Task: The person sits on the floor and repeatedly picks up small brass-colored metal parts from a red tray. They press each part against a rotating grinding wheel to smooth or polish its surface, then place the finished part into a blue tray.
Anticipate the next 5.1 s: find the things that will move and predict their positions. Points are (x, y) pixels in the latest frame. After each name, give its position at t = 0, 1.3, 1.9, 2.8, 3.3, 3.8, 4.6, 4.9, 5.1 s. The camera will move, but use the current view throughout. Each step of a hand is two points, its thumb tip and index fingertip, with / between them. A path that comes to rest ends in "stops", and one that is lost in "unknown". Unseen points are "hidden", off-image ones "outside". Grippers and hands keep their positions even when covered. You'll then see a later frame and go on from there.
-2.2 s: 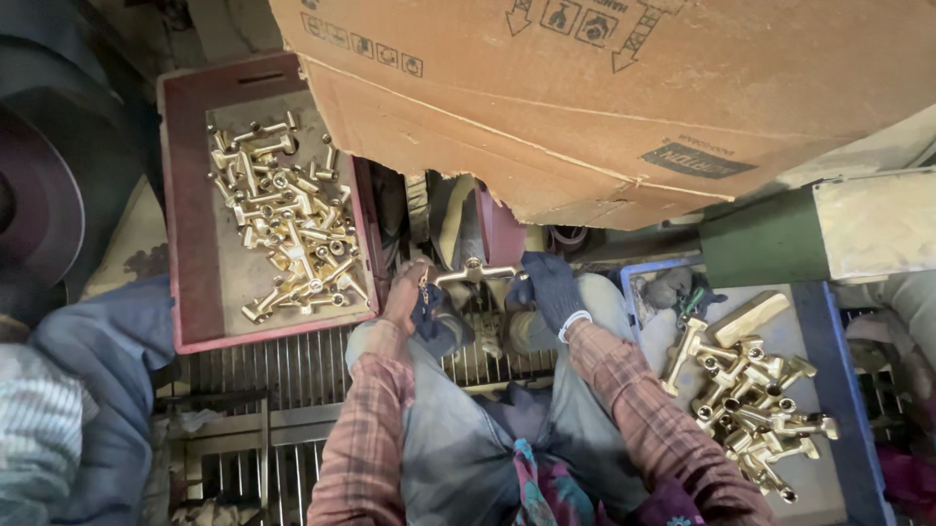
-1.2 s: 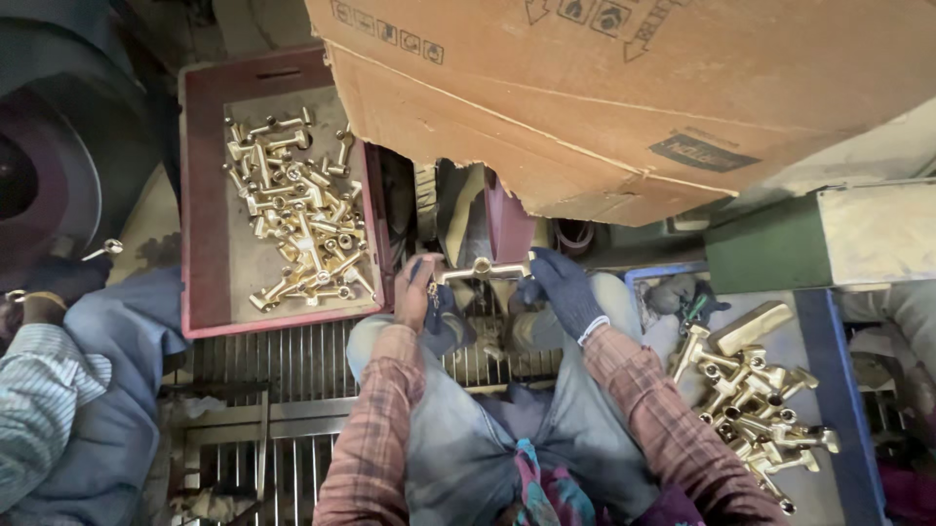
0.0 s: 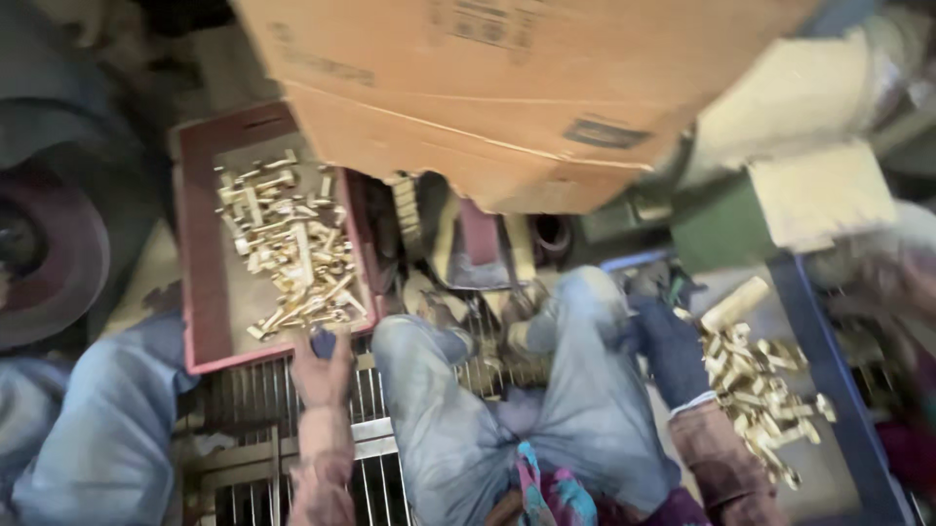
brass faucet body: hidden (782, 338) (514, 306) (503, 275) stops
left hand: (346, 327)/(314, 323) (431, 368)/(413, 360) (447, 298)/(462, 295) (444, 266)/(454, 274) (445, 264)/(455, 271) (445, 265)/(454, 270) (456, 272)/(469, 274) stops
right hand: (644, 309)/(626, 306) (765, 339)/(762, 328) (551, 302)/(547, 285) (529, 271)/(532, 255) (526, 258)/(528, 247) (526, 254)/(527, 253) (523, 250)/(523, 262) (526, 248)/(523, 258) (526, 253)/(528, 271)

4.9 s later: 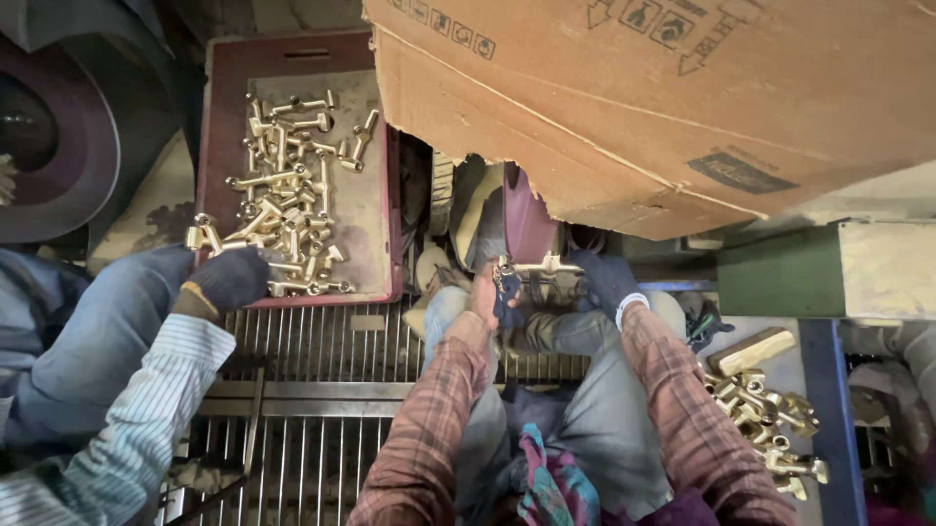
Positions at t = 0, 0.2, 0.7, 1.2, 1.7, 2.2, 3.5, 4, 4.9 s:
brass faucet body: (546, 266) (545, 270) (555, 298) (543, 271) (546, 272) (535, 314) (497, 273) (498, 266) (499, 286)
left hand: (495, 261)/(507, 267) (495, 262)/(510, 270) (488, 275)/(490, 282) (486, 255)/(493, 261) (489, 259)/(502, 269) (481, 313)/(473, 291) (443, 251)/(449, 254) (445, 260)/(449, 252) (440, 272)/(445, 268)
right hand: (577, 255)/(569, 264) (574, 260)/(570, 278) (589, 301)/(599, 275) (573, 266)/(574, 264) (569, 260)/(571, 275) (589, 322)/(577, 297) (547, 274)/(543, 258) (553, 260)/(542, 259) (557, 285)/(545, 286)

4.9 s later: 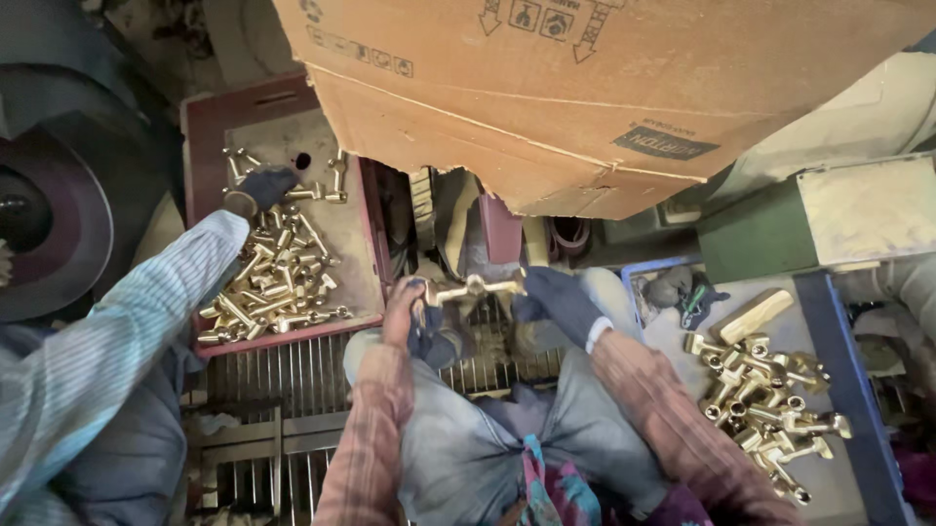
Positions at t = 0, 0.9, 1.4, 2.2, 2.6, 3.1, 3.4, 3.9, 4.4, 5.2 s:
brass faucet body: (475, 288) (467, 271) (470, 280) (514, 283) (515, 272) (517, 270) (514, 270) (519, 270) (526, 274) (511, 265)
left hand: (418, 283)/(423, 278) (419, 263)/(427, 258) (424, 275)/(429, 277) (449, 272)/(465, 276) (454, 263)/(465, 265) (460, 263)/(468, 267) (464, 265)/(472, 271) (470, 266)/(486, 277) (454, 267)/(460, 266) (463, 262)/(476, 272)
right hand: (528, 277)/(519, 281) (515, 259)/(507, 260) (521, 260)/(520, 288) (542, 283)/(545, 262) (542, 269)/(545, 254) (542, 259)/(541, 260) (537, 255)/(546, 269) (539, 247)/(547, 263) (553, 277)/(558, 254) (541, 251)/(544, 264)

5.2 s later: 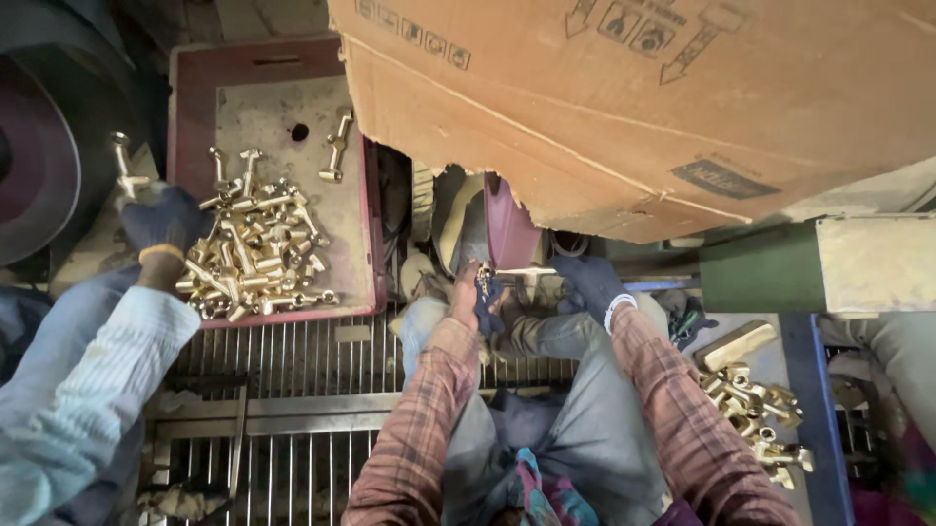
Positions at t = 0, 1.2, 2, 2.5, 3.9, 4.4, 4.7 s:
brass faucet body: (525, 272) (491, 276) (491, 274) (490, 271) (491, 275) (485, 267) (495, 293)
left hand: (475, 262)/(486, 274) (449, 273)/(439, 261) (444, 260)/(444, 262) (442, 253)/(441, 267) (446, 264)/(445, 257) (438, 258)/(441, 261) (444, 298)/(444, 287)
right hand: (560, 262)/(559, 275) (540, 281)/(536, 264) (537, 271)/(532, 264) (541, 261)/(529, 268) (541, 272)/(529, 265) (533, 255)/(526, 276) (543, 274)/(533, 295)

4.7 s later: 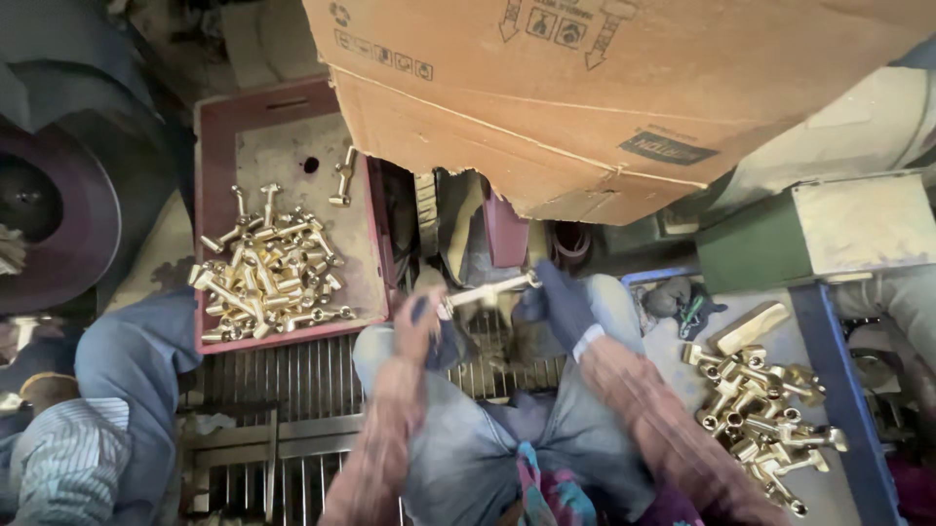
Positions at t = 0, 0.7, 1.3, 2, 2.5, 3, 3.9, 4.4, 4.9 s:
brass faucet body: (488, 291) (525, 370) (539, 289) (531, 270) (526, 268) (528, 268) (533, 265) (524, 263) (530, 278)
left hand: (439, 300)/(441, 290) (441, 392)/(421, 379) (475, 279)/(482, 276) (475, 261)/(482, 262) (477, 259)/(484, 266) (477, 263)/(485, 269) (470, 256)/(477, 259) (474, 253)/(493, 267) (467, 271)/(473, 268)
right hand: (532, 269)/(526, 290) (540, 410)/(534, 390) (577, 292)/(574, 267) (559, 263)/(560, 253) (554, 250)/(557, 264) (556, 254)/(552, 263) (565, 267)/(570, 246) (555, 248)/(558, 262) (565, 281)/(571, 261)

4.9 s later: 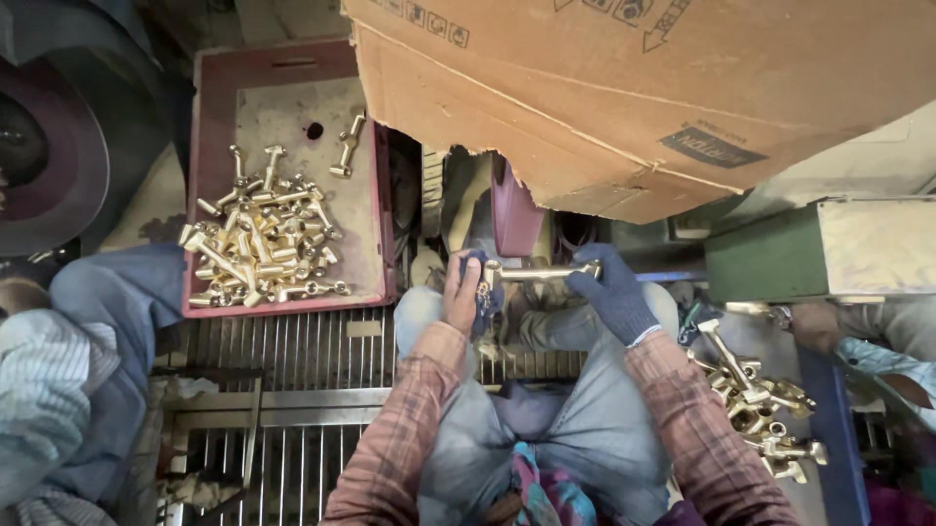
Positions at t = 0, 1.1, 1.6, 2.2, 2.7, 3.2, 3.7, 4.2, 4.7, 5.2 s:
brass faucet body: (538, 273) (517, 279) (491, 263) (489, 259) (493, 283) (491, 259) (487, 261) (495, 269) (494, 263) (501, 287)
left hand: (474, 262)/(480, 259) (474, 289)/(462, 269) (447, 256)/(444, 248) (443, 238)/(444, 254) (444, 279)/(441, 264) (445, 247)/(445, 242) (438, 247)/(444, 255) (442, 257)/(446, 250) (447, 252)/(451, 248) (453, 271)/(459, 279)
right hand: (575, 279)/(582, 259) (581, 284)/(565, 269) (543, 266)/(534, 254) (541, 251)/(532, 259) (551, 292)/(543, 270) (543, 262)/(534, 248) (533, 256)/(531, 268) (542, 276)/(538, 253) (543, 258)/(534, 257) (537, 282)/(539, 268)

